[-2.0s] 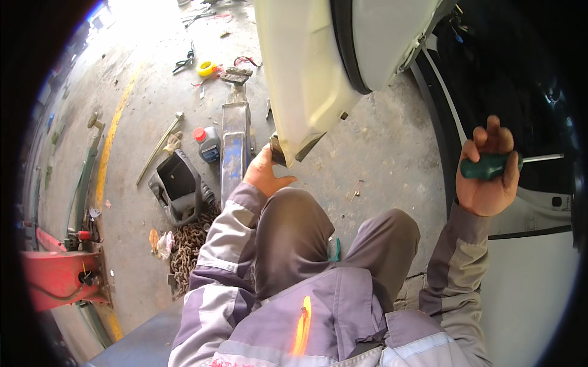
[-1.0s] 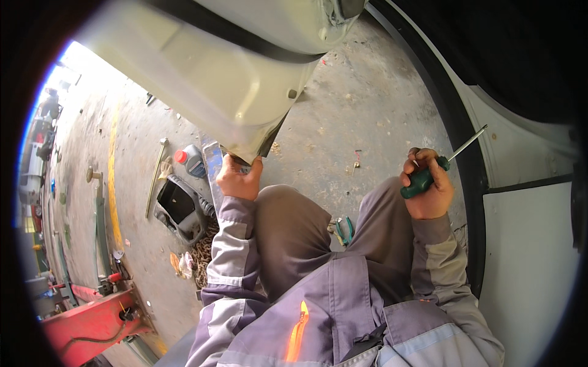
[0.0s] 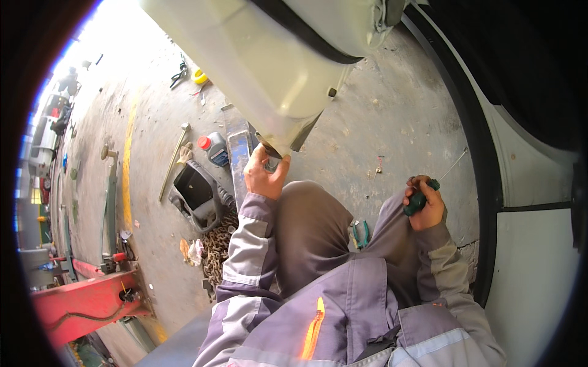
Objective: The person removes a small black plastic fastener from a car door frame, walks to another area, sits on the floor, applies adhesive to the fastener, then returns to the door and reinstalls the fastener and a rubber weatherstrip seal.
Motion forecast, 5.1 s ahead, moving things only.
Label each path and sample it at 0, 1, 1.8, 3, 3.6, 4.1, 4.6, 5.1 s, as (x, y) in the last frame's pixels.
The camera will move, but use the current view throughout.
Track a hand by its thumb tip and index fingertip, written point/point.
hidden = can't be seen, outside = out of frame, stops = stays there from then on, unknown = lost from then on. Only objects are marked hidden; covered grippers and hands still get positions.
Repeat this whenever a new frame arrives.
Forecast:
green-handled screwdriver: (430, 188) (403, 181) (400, 186) (428, 168) hidden hidden hidden hidden
white car door with exposed inner panel: (280, 55) (339, 13) outside outside outside outside hidden hidden
left hand: (286, 157)/(276, 147) (293, 143)/(269, 124) (298, 140)/(282, 118) (265, 122)/(239, 108) (234, 108)/(214, 99) (228, 131)/(201, 120) unknown
right hand: (424, 182)/(417, 181) (393, 177)/(390, 180) (391, 184)/(389, 187) (427, 154)/(422, 158) (422, 217)/(424, 217) (432, 240)/(433, 239) (470, 82)/(462, 85) unknown

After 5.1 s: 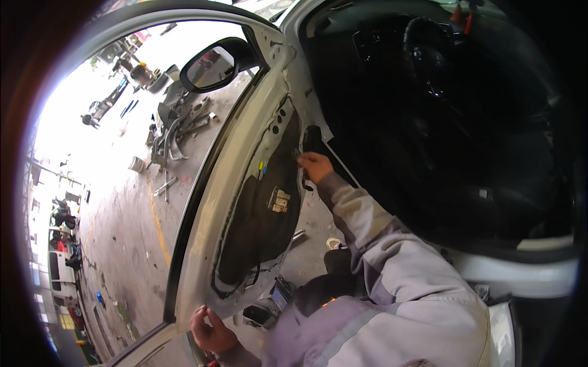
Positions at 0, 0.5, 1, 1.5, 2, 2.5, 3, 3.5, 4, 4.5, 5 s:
small round black plastic fastener: hidden (282, 117) (285, 120) (289, 117) (284, 143) (274, 237) (280, 245) (271, 251) stops
left hand: (210, 313)/(204, 310) (234, 279)/(228, 272) (238, 273)/(232, 266) (242, 271)/(236, 264) (260, 252)/(253, 247) (274, 240)/(278, 241) (274, 245)/(280, 246) (270, 254)/(271, 253) stops
right hand: (299, 161)/(297, 162) (280, 137)/(283, 133) (284, 124)/(287, 117) (291, 114)/(292, 110) (288, 144)/(285, 144) (279, 233)/(271, 229) (278, 218)/(272, 213) (288, 121)/(289, 117) (284, 135)/(284, 130) stops

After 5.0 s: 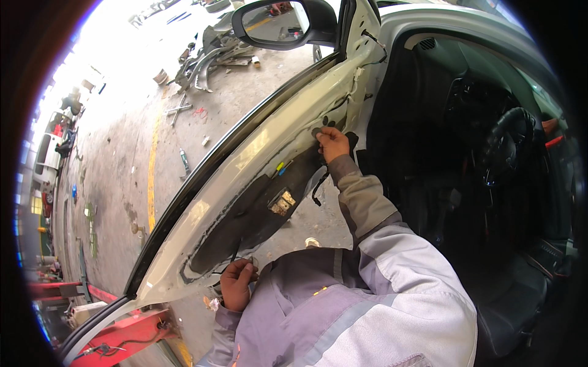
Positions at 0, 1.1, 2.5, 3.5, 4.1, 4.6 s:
small round black plastic fastener: (253, 262) (255, 263) (261, 271) (247, 340) outside (222, 366)
left hand: (249, 265)/(250, 262) (248, 265)/(249, 262) (262, 277)/(263, 273) (243, 342)/(250, 341) outside outside/(224, 365)
right hand: (317, 133)/(319, 130) (331, 126)/(340, 124) (264, 271)/(262, 266) (259, 331)/(258, 323) outside/(243, 362) (222, 336)/(222, 334)

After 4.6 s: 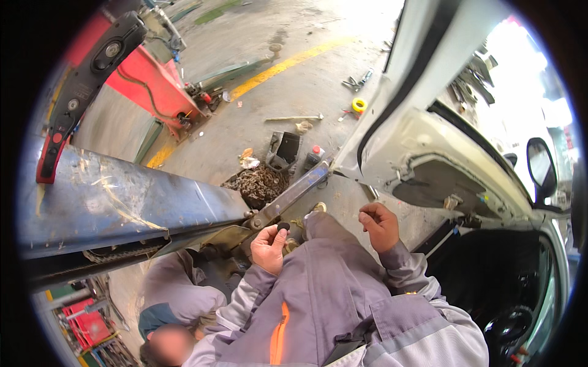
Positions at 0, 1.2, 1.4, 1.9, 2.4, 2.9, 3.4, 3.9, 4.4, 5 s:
white car door with exposed inner panel: (441, 156) (453, 133) (455, 137) (459, 172) (444, 179) (416, 282) stops
small round black plastic fastener: (283, 227) (337, 81) (343, 69) (313, 33) (327, 17) (354, 16) (390, 18) (422, 19) (471, 48) (508, 81)
left hand: (284, 230)/(283, 227) (337, 81)/(338, 85) (339, 66)/(343, 70) (312, 32)/(314, 34) (322, 15)/(324, 17) (352, 14)/(352, 16) (390, 15)/(391, 19) (422, 18)/(423, 21) (464, 44)/(464, 46) (508, 81)/(508, 82)
right hand: (363, 214)/(362, 211) (438, 59)/(444, 53) (441, 53)/(453, 52) (444, 60)/(447, 67) (409, 86)/(416, 97) (357, 19)/(357, 22) (392, 18)/(390, 20) (427, 24)/(425, 25) (482, 69)/(481, 69) (513, 84)/(514, 86)

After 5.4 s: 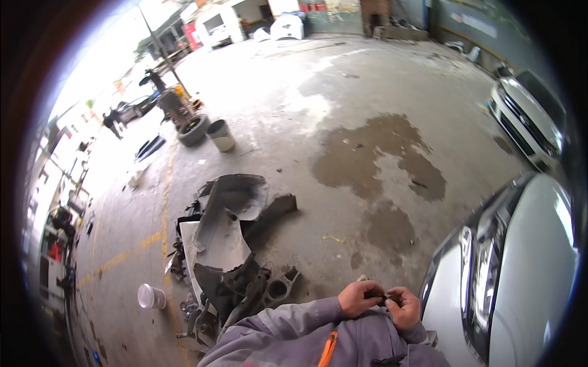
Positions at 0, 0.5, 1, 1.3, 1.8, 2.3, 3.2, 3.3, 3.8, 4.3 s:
small round black plastic fastener: (383, 298) (405, 173) (418, 128) (421, 115) (469, 121) (496, 127) (550, 184) (556, 196) (567, 235) hidden
left hand: (379, 300)/(382, 293) (400, 175)/(403, 171) (411, 122)/(414, 124) (421, 115)/(421, 116) (439, 124)/(436, 125) (497, 126)/(496, 128) (551, 184)/(550, 184) (557, 196)/(556, 196) (557, 219)/(556, 218) unknown
right hand: (388, 300)/(388, 293) (407, 170)/(407, 169) (439, 131)/(437, 133) (468, 116)/(467, 117) (495, 120)/(494, 123) (524, 137)/(523, 139) (561, 188)/(560, 189) (564, 197)/(563, 198) unknown

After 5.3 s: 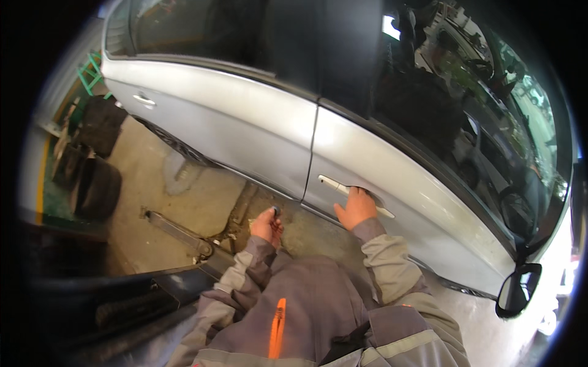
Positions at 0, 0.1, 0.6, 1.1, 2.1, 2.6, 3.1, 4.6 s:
small round black plastic fastener: (276, 211) (268, 203) (289, 202) (285, 194) (286, 197) (379, 269) (439, 341) (521, 327)
white car door with black interior trim: (413, 197) (421, 200) (436, 253) (449, 240) (432, 220) (438, 218) (438, 218) hidden
left hand: (269, 211)/(273, 212) (263, 202)/(266, 204) (284, 200)/(288, 203) (282, 194)/(286, 195) (281, 195)/(281, 201) (377, 268)/(377, 269) (439, 336)/(436, 336) (522, 326)/(520, 327)
right hand: (341, 204)/(355, 189) (340, 206)/(358, 193) (345, 264)/(352, 251) (355, 249)/(359, 240) (358, 218)/(365, 209) (397, 287)/(401, 280) (442, 346)/(442, 344) (521, 328)/(520, 327)

